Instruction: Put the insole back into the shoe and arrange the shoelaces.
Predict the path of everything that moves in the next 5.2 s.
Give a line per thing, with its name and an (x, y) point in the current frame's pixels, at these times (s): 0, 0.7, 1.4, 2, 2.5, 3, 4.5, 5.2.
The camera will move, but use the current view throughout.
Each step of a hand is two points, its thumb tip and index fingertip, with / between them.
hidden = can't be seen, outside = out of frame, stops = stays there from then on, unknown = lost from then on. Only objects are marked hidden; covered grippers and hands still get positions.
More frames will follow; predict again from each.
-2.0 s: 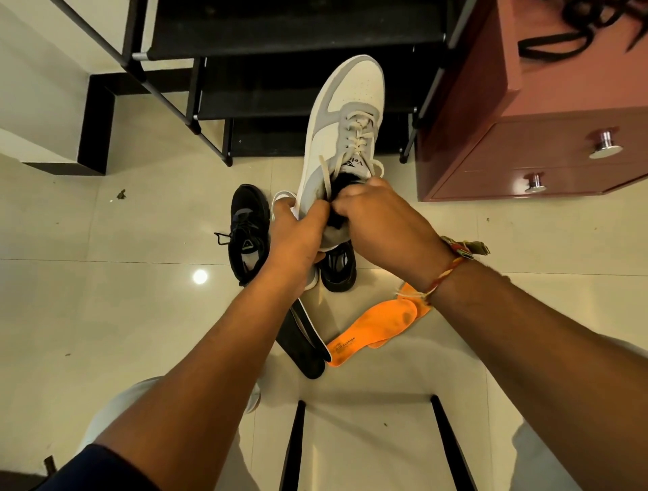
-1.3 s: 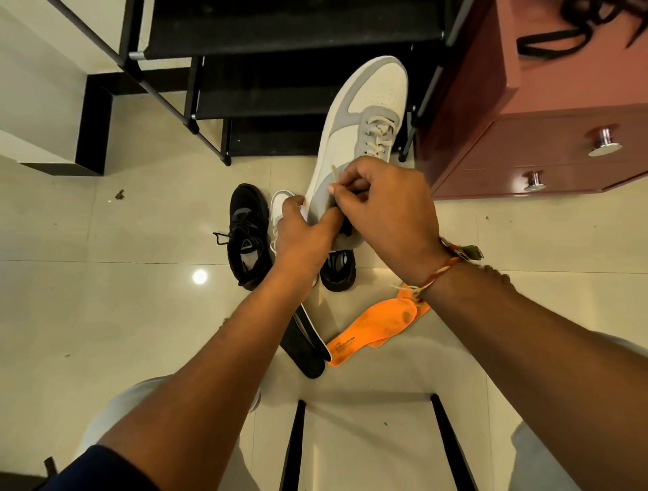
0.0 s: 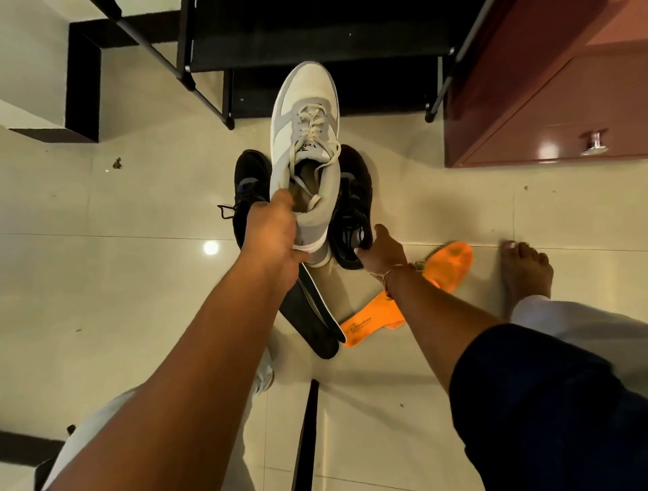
white and grey sneaker: (306, 157) (329, 150) (444, 201) (397, 216) (394, 217) (466, 278) stops
white and grey sneaker: (320, 257) (320, 257) (320, 257) (310, 208) (308, 211) (308, 269) (416, 82) (397, 74)
left hand: (290, 193)/(291, 197) (312, 215)/(312, 210) (410, 241)/(414, 248) (326, 258)/(310, 245) (300, 255)/(307, 250) (311, 266)/(314, 265) (348, 164)/(343, 118) (344, 154)/(324, 110)
right hand: (355, 249)/(374, 231) (348, 250)/(359, 223) (434, 240)/(433, 236) (404, 239)/(401, 230) (405, 228)/(411, 217) (339, 208)/(351, 223) (385, 165)/(444, 59) (401, 121)/(392, 96)

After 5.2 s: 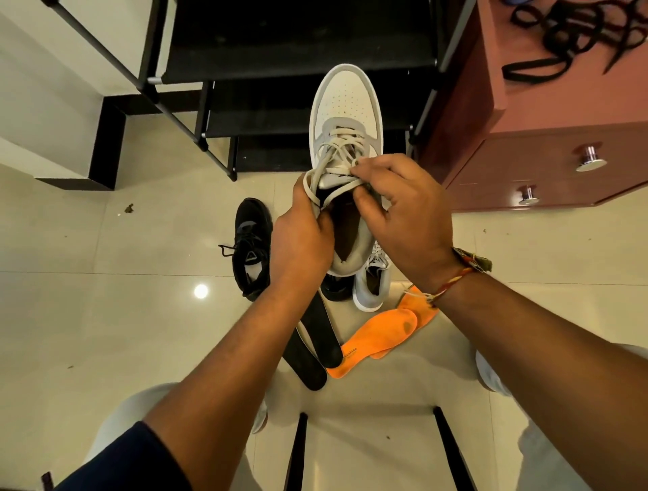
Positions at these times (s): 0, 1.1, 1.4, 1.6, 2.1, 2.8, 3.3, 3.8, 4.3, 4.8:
white and grey sneaker: (344, 164) (343, 198) (351, 206) (345, 208) (352, 181) (350, 196) (343, 209) (337, 198) (344, 195) (347, 204)
left hand: (325, 202)/(311, 172) (315, 212)/(308, 180) (318, 220)/(316, 191) (315, 215)/(312, 197) (338, 197)/(325, 198) (271, 151)/(300, 164) (318, 177)/(306, 153) (334, 222)/(314, 194) (338, 204)/(323, 168) (335, 208)/(336, 180)
right hand: (360, 182)/(355, 165) (418, 133)/(397, 151) (431, 127)/(417, 136) (412, 134)/(388, 147) (386, 206)/(380, 174) (394, 212)/(389, 185) (373, 215)/(372, 192) (363, 217)/(365, 184) (366, 213)/(366, 172) (355, 207)/(356, 170)

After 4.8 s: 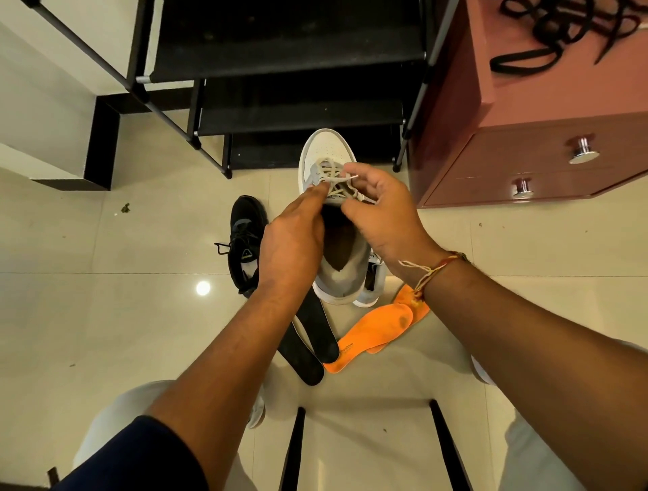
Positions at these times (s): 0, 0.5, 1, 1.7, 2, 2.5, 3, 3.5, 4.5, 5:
white and grey sneaker: (333, 202) (342, 211) (338, 222) (334, 215) (327, 220) (347, 219) (420, 253) (404, 255) (402, 292) (402, 292)
black sneaker: (307, 269) (307, 269) (307, 269) (307, 269) (307, 269) (307, 269) (307, 269) (352, 248) (323, 238) (310, 251)
left hand: (321, 207)/(323, 178) (327, 213)/(331, 186) (318, 215)/(316, 184) (320, 211)/(317, 183) (311, 209)/(308, 185) (335, 216)/(329, 190) (343, 259)/(333, 238) (336, 270)/(326, 258) (317, 271)/(308, 269) (308, 270)/(303, 276)
right hand: (342, 204)/(342, 167) (348, 186)/(350, 170) (368, 168)/(359, 155) (340, 247)/(339, 249) (347, 216)/(331, 213) (368, 227)/(369, 222) (442, 255)/(442, 251) (414, 271)/(421, 265) (340, 274)/(344, 261) (331, 267)/(341, 265)

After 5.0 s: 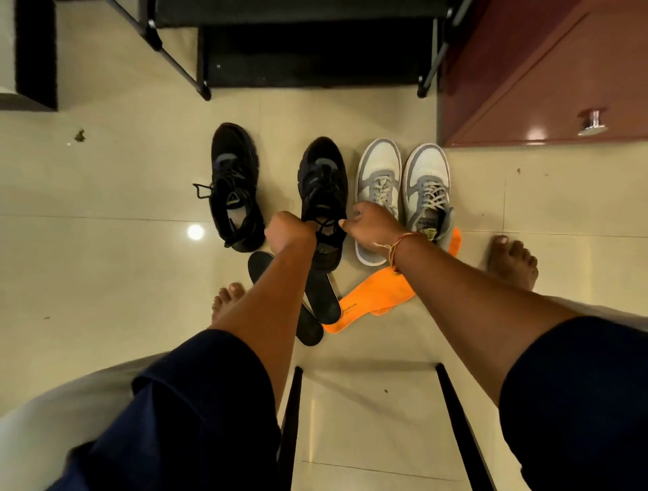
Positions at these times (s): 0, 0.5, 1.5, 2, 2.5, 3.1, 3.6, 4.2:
black sneaker: (323, 200) (347, 88) (290, 31) (306, 81) (336, 88) (303, 33) (359, 57) (332, 65)
left hand: (310, 222)/(302, 230) (315, 210)/(287, 182) (270, 64)/(276, 36) (124, 4)/(198, 45) (136, 110)/(137, 90) (309, 113)/(283, 64) (382, 103)/(338, 75) (337, 84)/(277, 50)
right hand: (338, 220)/(350, 217) (388, 174)/(387, 136) (362, 114)/(350, 64) (369, 125)/(352, 80) (388, 120)/(376, 97) (362, 106)/(377, 32) (372, 98)/(385, 87) (363, 83)/(351, 82)

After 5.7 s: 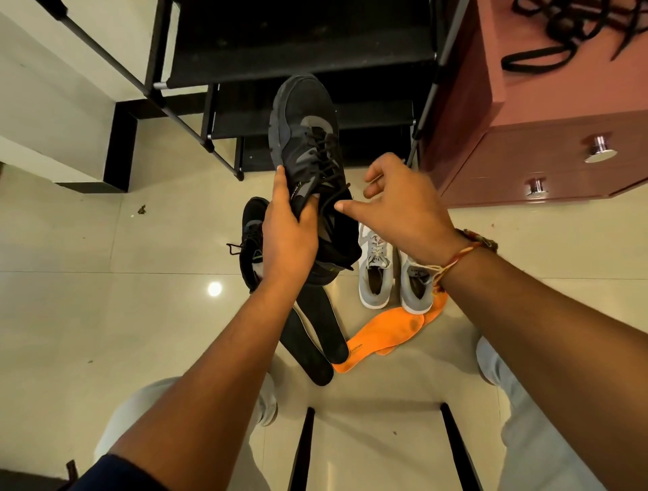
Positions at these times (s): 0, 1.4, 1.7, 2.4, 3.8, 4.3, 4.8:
black sneaker: (316, 174) (339, 172) (336, 168) (296, 164) (345, 156) (326, 171) (323, 175)
left hand: (309, 194)/(280, 163) (246, 148)/(282, 127) (335, 186)/(340, 168) (332, 236)/(338, 247) (337, 201)/(334, 199) (332, 203)/(328, 186) (322, 224)/(331, 212)
right hand: (336, 199)/(364, 177) (362, 200)/(373, 195) (359, 200)/(368, 197) (341, 206)/(340, 183) (370, 189)/(374, 184) (351, 201)/(355, 188) (346, 208)/(351, 194)

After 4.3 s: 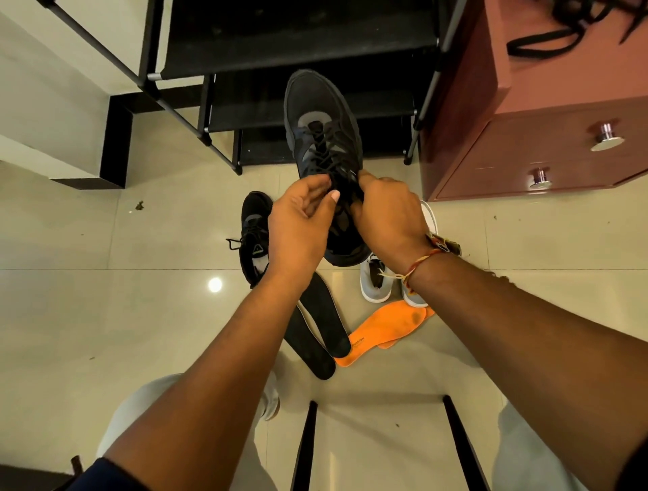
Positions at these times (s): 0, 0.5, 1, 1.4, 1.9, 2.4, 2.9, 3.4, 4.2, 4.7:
black sneaker: (327, 162) (323, 166) (295, 176) (315, 162) (325, 161) (310, 169) (318, 223) (314, 228) (298, 236) (298, 236)
black sneaker: (254, 238) (254, 238) (254, 238) (254, 238) (254, 238) (254, 238) (254, 238) (249, 234) (230, 208) (352, 139)
left hand: (333, 194)/(329, 176) (323, 217)/(332, 204) (319, 235)/(326, 238) (321, 214)/(313, 198) (310, 207)/(306, 196) (316, 216)/(319, 203) (264, 280)/(256, 283) (266, 286)/(265, 263) (271, 259)/(269, 235) (340, 237)/(329, 214)
right hand: (353, 192)/(356, 179) (348, 200)/(353, 185) (332, 209)/(331, 194) (348, 198)/(349, 179) (352, 195)/(356, 177) (345, 203)/(346, 182) (332, 237)/(340, 226) (331, 245)/(335, 232) (274, 214)/(292, 237) (360, 201)/(371, 183)

